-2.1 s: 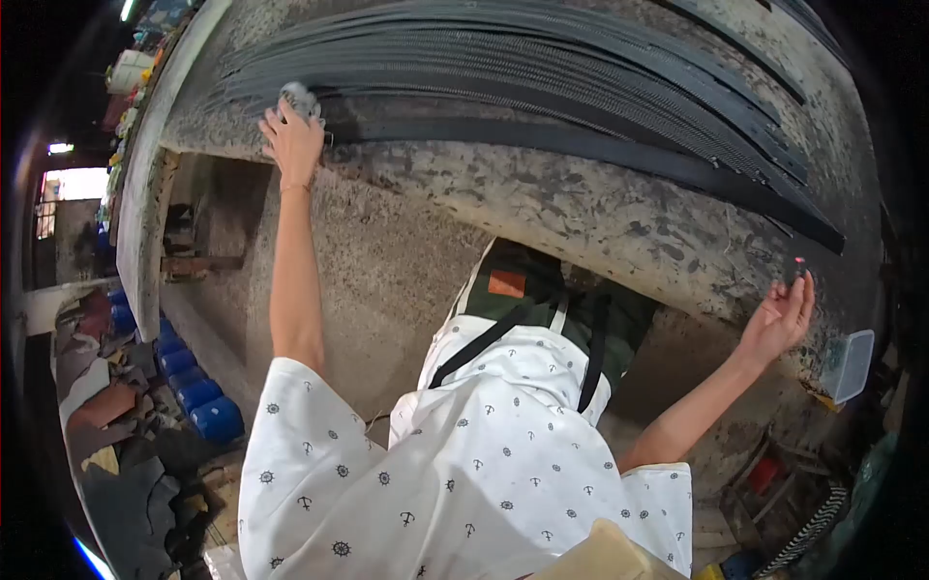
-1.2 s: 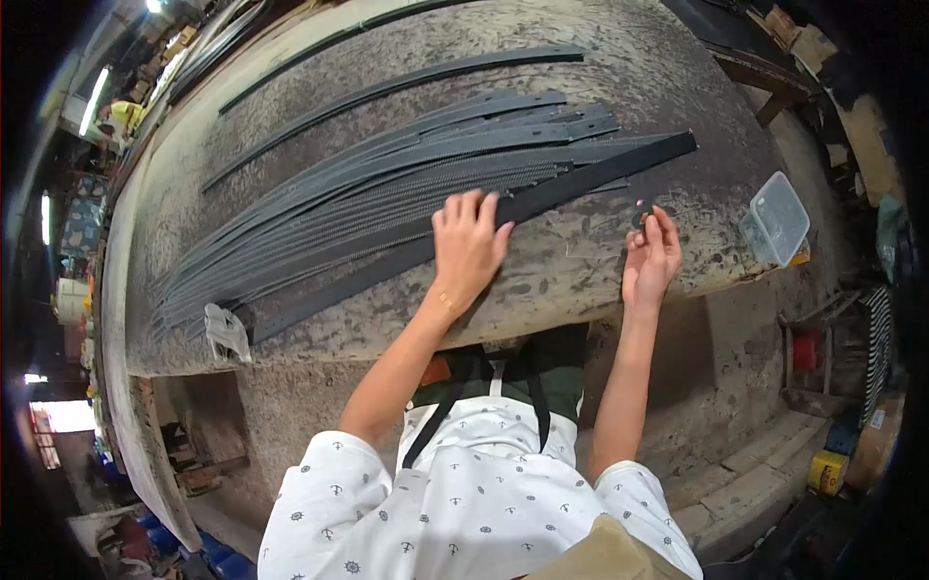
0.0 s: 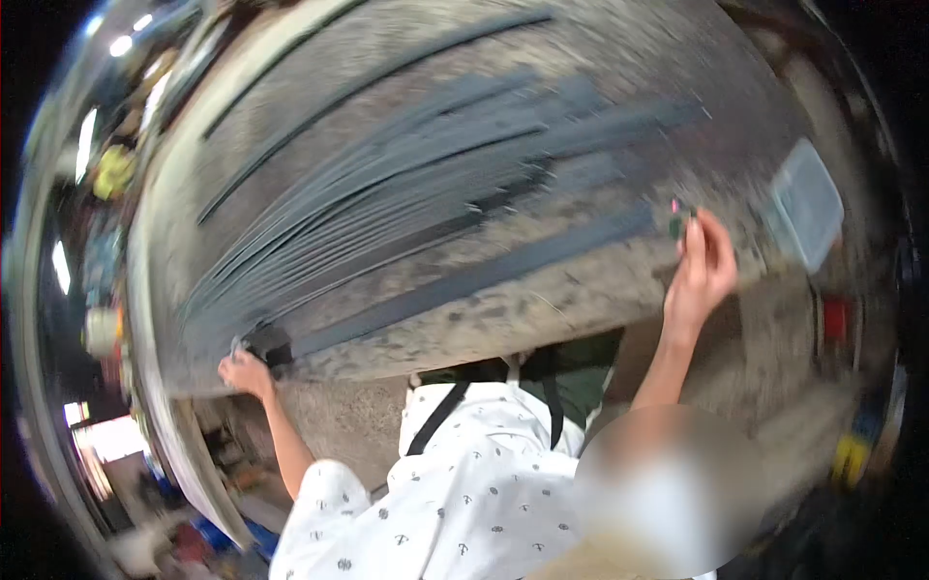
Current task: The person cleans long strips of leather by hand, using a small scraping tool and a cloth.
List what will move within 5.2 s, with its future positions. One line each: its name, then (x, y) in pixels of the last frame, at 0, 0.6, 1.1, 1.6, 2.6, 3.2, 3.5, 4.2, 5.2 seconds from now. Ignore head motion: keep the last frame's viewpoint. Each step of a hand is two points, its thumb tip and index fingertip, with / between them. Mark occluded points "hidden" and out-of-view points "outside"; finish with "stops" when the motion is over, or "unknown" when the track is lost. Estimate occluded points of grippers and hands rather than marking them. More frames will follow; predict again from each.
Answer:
grey cloth: (250, 348) (450, 245) (446, 254) (451, 239) (470, 270) stops
small green coil piece: (679, 219) (670, 203) (660, 214) (658, 217) (655, 221) (652, 222) (653, 221) (595, 278) (587, 286)
long dark leather strip: (457, 284) (438, 294) (427, 308) (429, 309) (422, 293) (432, 298) (432, 299) (424, 298) (417, 306)
left hand: (240, 349)/(232, 353) (535, 273)/(532, 239) (556, 272)/(549, 250) (566, 258)/(552, 251) (563, 286)/(562, 264) (576, 278)/(576, 273) (576, 284)/(585, 265) (570, 287)/(573, 275) (568, 288)/(570, 280)
right hand: (693, 222)/(694, 210) (687, 205)/(685, 189) (672, 215)/(673, 200) (673, 216)/(672, 202) (669, 220)/(668, 207) (667, 221)/(667, 206) (667, 222)/(667, 206) (613, 276)/(614, 269) (602, 285)/(602, 278)

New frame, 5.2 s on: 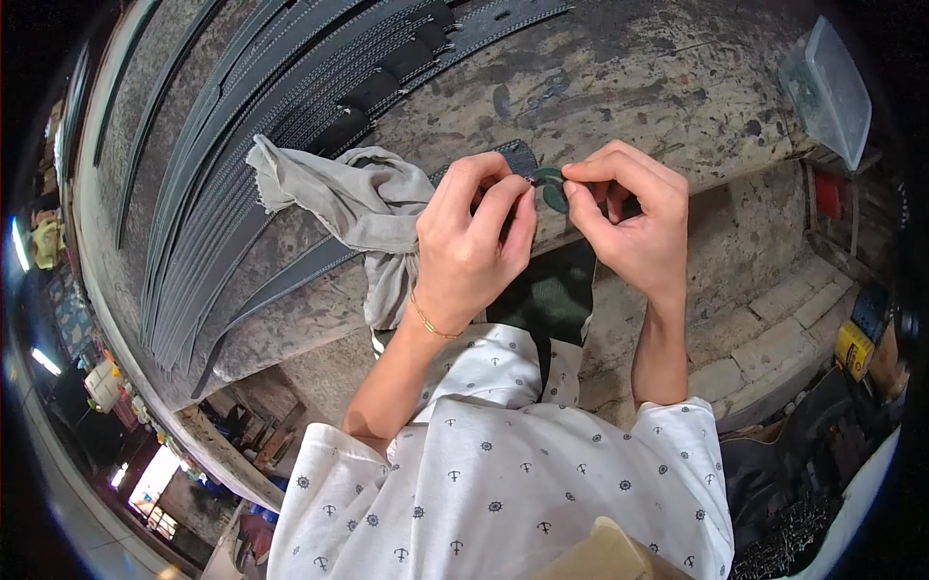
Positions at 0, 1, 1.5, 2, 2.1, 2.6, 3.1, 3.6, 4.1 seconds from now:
grey cloth: (363, 203) (363, 203) (490, 164) (482, 232) (412, 245) (418, 176) (450, 157) (381, 163) (384, 156)
small green coil piece: (550, 188) (565, 180) (747, 155) (786, 202) (780, 199) (750, 187) (653, 83) (608, 95) (540, 106)
left hand: (522, 194)/(522, 184) (481, 199)/(467, 175) (565, 195)/(545, 123) (537, 196)/(507, 193) (450, 196)/(417, 193) (494, 251)/(454, 168) (460, 168)/(446, 158) (478, 126)/(476, 101) (484, 124)/(480, 111)
right hand: (576, 185)/(574, 174) (588, 170)/(587, 161) (760, 173)/(760, 147) (786, 202)/(794, 189) (765, 192)/(775, 181) (767, 190)/(767, 176) (687, 99)/(684, 74) (625, 90)/(621, 69) (561, 96)/(558, 83)

